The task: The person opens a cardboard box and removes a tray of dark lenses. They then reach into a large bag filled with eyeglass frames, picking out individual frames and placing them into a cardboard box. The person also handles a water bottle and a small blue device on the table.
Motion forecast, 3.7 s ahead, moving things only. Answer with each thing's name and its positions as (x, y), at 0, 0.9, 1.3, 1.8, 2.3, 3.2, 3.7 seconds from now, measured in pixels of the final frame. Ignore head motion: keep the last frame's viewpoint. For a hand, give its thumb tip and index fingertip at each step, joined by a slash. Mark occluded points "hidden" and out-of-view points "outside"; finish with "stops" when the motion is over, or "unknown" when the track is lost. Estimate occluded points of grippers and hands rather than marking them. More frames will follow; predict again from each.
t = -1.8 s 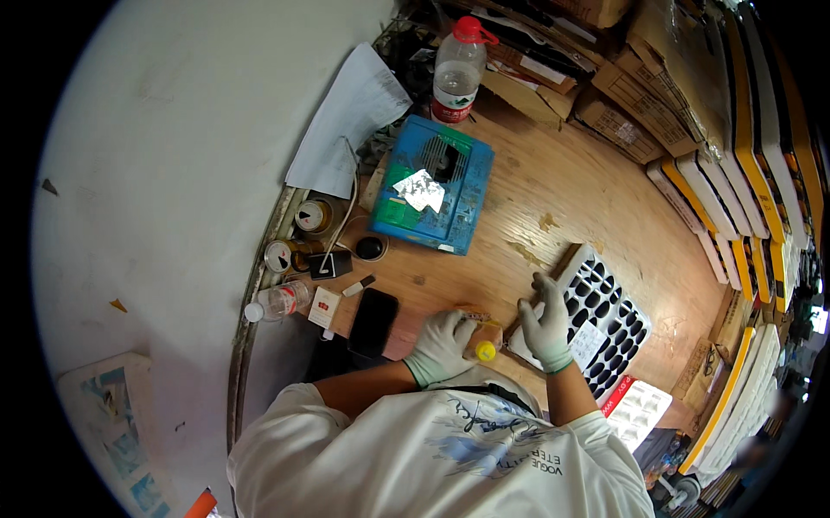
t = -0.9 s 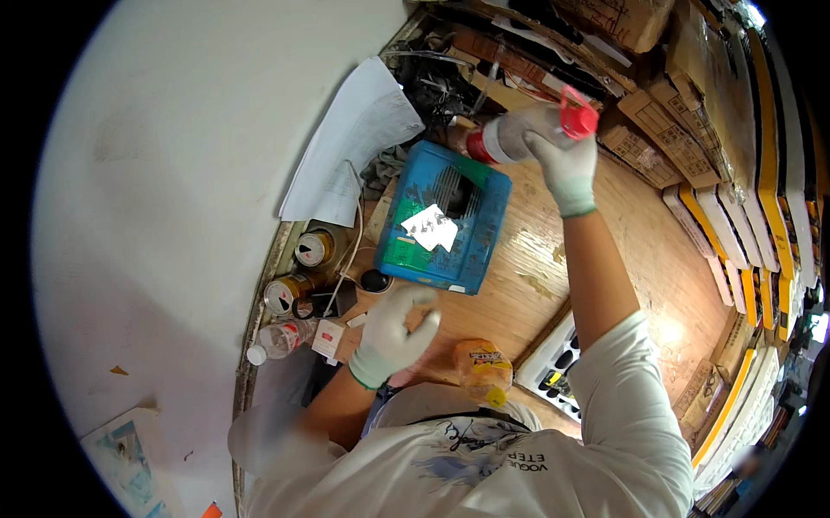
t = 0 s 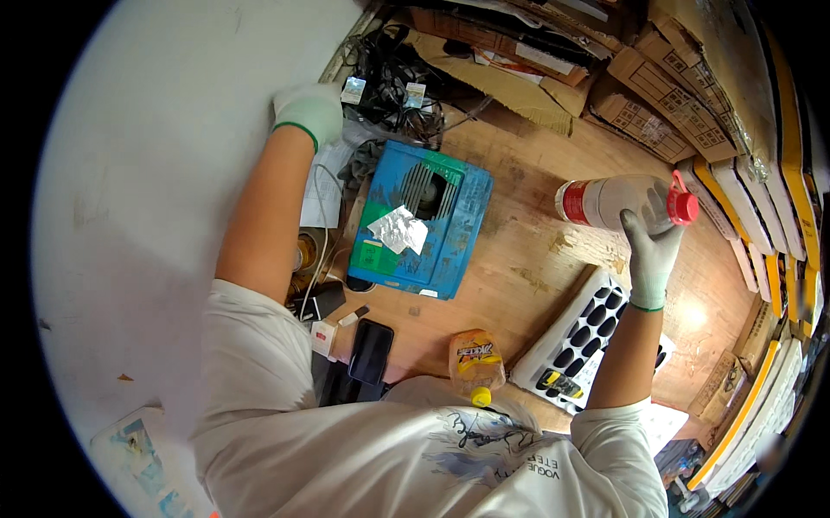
white printed paper sheet: (324, 175) (567, 205) (633, 352) (661, 261) stops
tangled bunch of eyeglass frames with rag: (386, 84) (386, 84) (386, 84) (386, 84) (392, 86) (417, 84) (414, 98)
left hand: (339, 126)/(331, 101) (444, 277)/(440, 240) (446, 216)/(431, 191) (355, 89)/(359, 75) (347, 93)/(341, 77) (418, 107)/(377, 64) (425, 100)/(384, 77)
right hand: (625, 216)/(664, 189) (603, 349)/(604, 297) (630, 391)/(632, 380) (557, 437)/(579, 429) (533, 422)/(539, 415) (550, 377)/(543, 365) (464, 109)/(472, 112)

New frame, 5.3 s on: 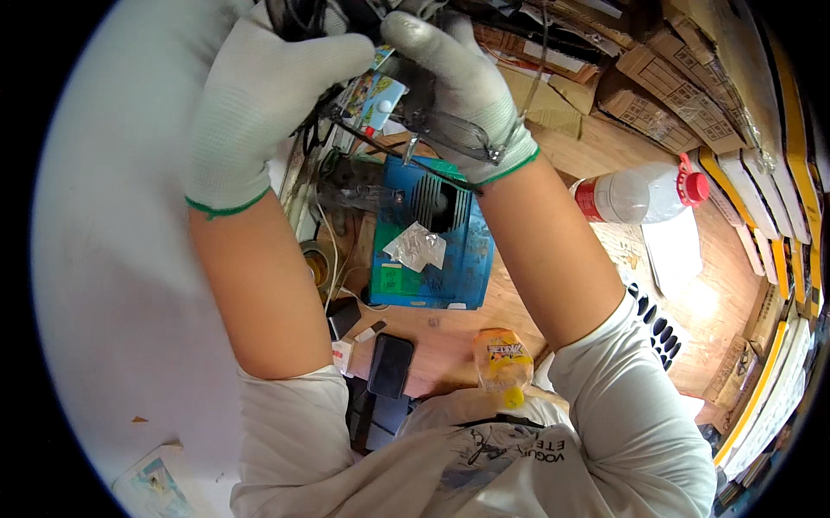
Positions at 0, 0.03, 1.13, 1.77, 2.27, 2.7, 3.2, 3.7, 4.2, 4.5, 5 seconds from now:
tangled bunch of eyeglass frames with rag: (363, 39) (365, 37) (673, 462) outside outside (646, 516) (658, 469) hidden hidden hidden hidden
left hand: (354, 57)/(363, 33) (357, 52)/(365, 27) (629, 516)/(656, 507) outside outside outside (646, 488)/(650, 485) (566, 484)/(563, 479) (455, 440)/(448, 435) (449, 419)/(445, 410) (344, 175)/(340, 160)
right hand: (405, 9)/outside (404, 4)/outside outside/(673, 495) outside outside outside (626, 495)/(626, 491) outside/(610, 517) (567, 444)/(575, 436) (571, 420)/(571, 409) (553, 290)/(553, 263)

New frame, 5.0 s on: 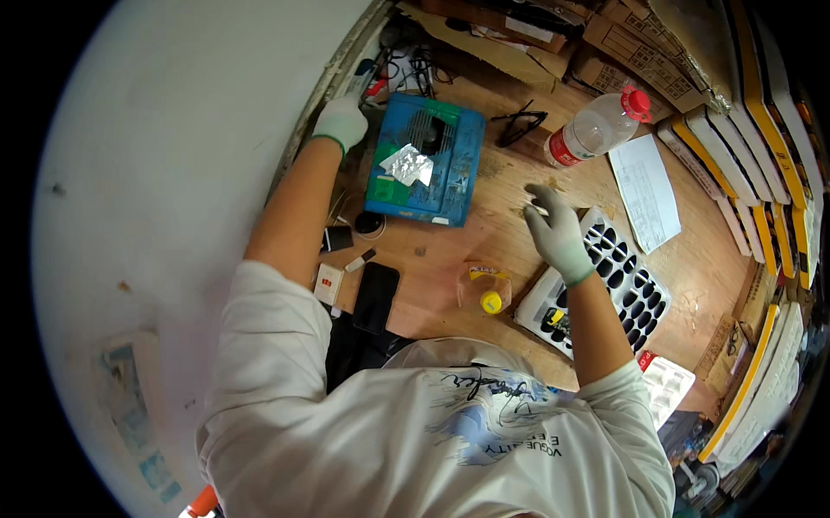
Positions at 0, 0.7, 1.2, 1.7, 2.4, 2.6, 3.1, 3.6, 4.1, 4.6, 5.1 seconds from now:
bunch of dark eyeglass frames with tag: (409, 67) (409, 67) (412, 61) (418, 73) (423, 68) (410, 56) (368, 18) (368, 15) (356, 4) (407, 15) (428, 25)
dark sunglasses: (519, 124) (524, 125) (528, 130) (444, 76) hidden hidden hidden hidden hidden hidden hidden
thin round eyeglass frame: hidden hidden hidden hidden hidden hidden (406, 48) (406, 48) (420, 67) (468, 42) (465, 41)
left hand: (355, 113)/(353, 103) (355, 119)/(347, 104) (401, 71)/(385, 69) (418, 66)/(411, 69) (428, 48)/(433, 50) (416, 32)/(416, 35) outside (360, 11)/(377, 9) (354, 10)/(364, 5) (419, 39)/(427, 29) (427, 63)/(434, 48)
right hand: (529, 209)/(529, 188) (513, 148)/(520, 127) (517, 142)/(523, 132) (439, 89)/(454, 62) (434, 64)/(445, 54) (420, 47)/(419, 47) (389, 3)/outside (407, 9)/outside (406, 86)/(422, 85) (453, 66)/(468, 74) (449, 82)/(459, 83)

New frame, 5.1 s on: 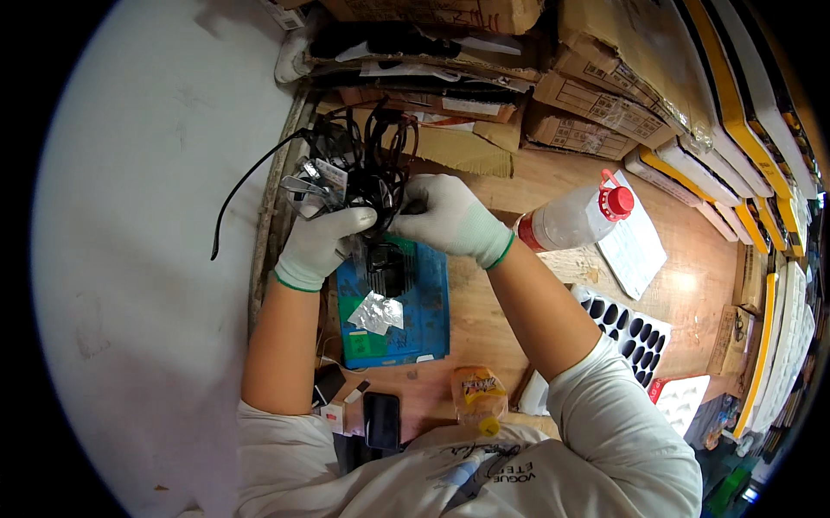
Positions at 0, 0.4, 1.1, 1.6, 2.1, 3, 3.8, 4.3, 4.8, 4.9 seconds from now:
small drink bottle with yellow cap: (480, 398) (480, 398) (480, 398) (480, 398) (480, 398) (480, 398) (480, 398) (480, 398) (480, 423) (498, 423)
bunch of dark eyeglass frames with tag: (350, 168) (285, 164) (539, 380) (635, 464) outside hidden hidden hidden hidden hidden
left hand: (363, 214)/(366, 191) (295, 194)/(297, 169) (542, 454)/(544, 431) (613, 487)/(634, 468) outside/(656, 516) (654, 474)/(655, 466) (480, 452)/(474, 443) (469, 406)/(441, 375) (474, 426)/(466, 398) (485, 431)/(489, 397)
right hand: (394, 225)/(405, 214) (425, 136)/(421, 118) (628, 350)/(596, 331) (621, 492)/(620, 458) outside/(647, 513) (673, 492)/(667, 493) (570, 459)/(583, 441) (549, 448)/(573, 422) (550, 440)/(554, 431) (553, 435)/(557, 425)

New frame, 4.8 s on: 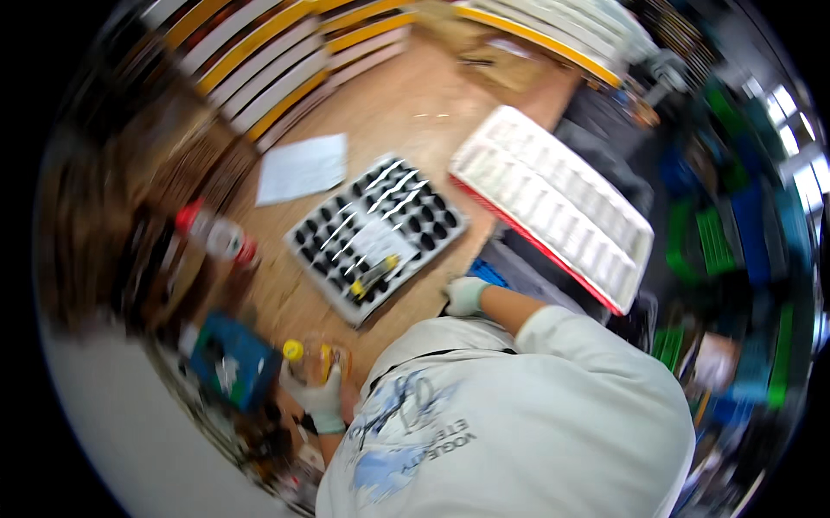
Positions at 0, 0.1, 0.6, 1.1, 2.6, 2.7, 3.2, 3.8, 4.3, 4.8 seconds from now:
large clear water bottle with red cap: (218, 236) (218, 236) (218, 236) (218, 236) (220, 220) (219, 231) (273, 242) (257, 283) (152, 289) (166, 327)
small drink bottle with yellow cap: (315, 361) (319, 350) (340, 340) (193, 381) (165, 344) stops
left hand: (332, 368)/(288, 358) (338, 363)/(292, 343) (368, 356)/(319, 328) (213, 375)/(181, 385) (226, 207)/(209, 205) (213, 218)/(200, 221) (232, 264)/(243, 243) (222, 283)/(227, 268) (157, 277)/(135, 277) (164, 311)/(150, 332)
right hand: (451, 308)/(453, 300) (446, 304)/(447, 295) (452, 305)/(460, 303) (457, 311)/(461, 283) (448, 313)/(460, 294) (448, 315)/(458, 295) (447, 311)/(455, 291) (452, 311)/(455, 286) (454, 312)/(458, 288) (449, 311)/(458, 293)

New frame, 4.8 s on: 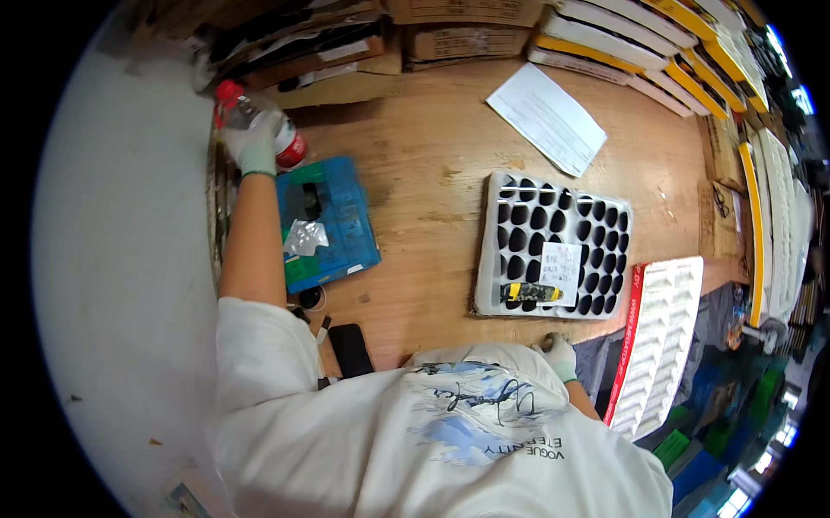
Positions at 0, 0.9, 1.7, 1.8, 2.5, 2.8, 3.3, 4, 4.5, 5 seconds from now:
large clear water bottle with red cap: (263, 127) (289, 148) (289, 148) (289, 148) (289, 148) hidden hidden hidden hidden hidden
white printed paper sheet: (546, 119) (546, 119) (543, 119) (543, 112) (642, 371) (580, 473) (486, 487) (512, 513) outside outside
left hand: (276, 108)/(236, 113) (450, 310)/(437, 290) (435, 378)/(421, 372) (434, 379)/(421, 374) (439, 355)/(435, 347) (492, 363)/(492, 355) (541, 416)/(544, 407) (562, 452)/(566, 447) (540, 481)/(542, 474) (558, 469)/(560, 462)
right hand: (533, 349)/(549, 339) (548, 356)/(556, 342) (567, 161)/(567, 159) (575, 156)/(576, 151) (628, 415)/(630, 401) (547, 488)/(549, 482) (463, 497)/(467, 499) outside outside outside

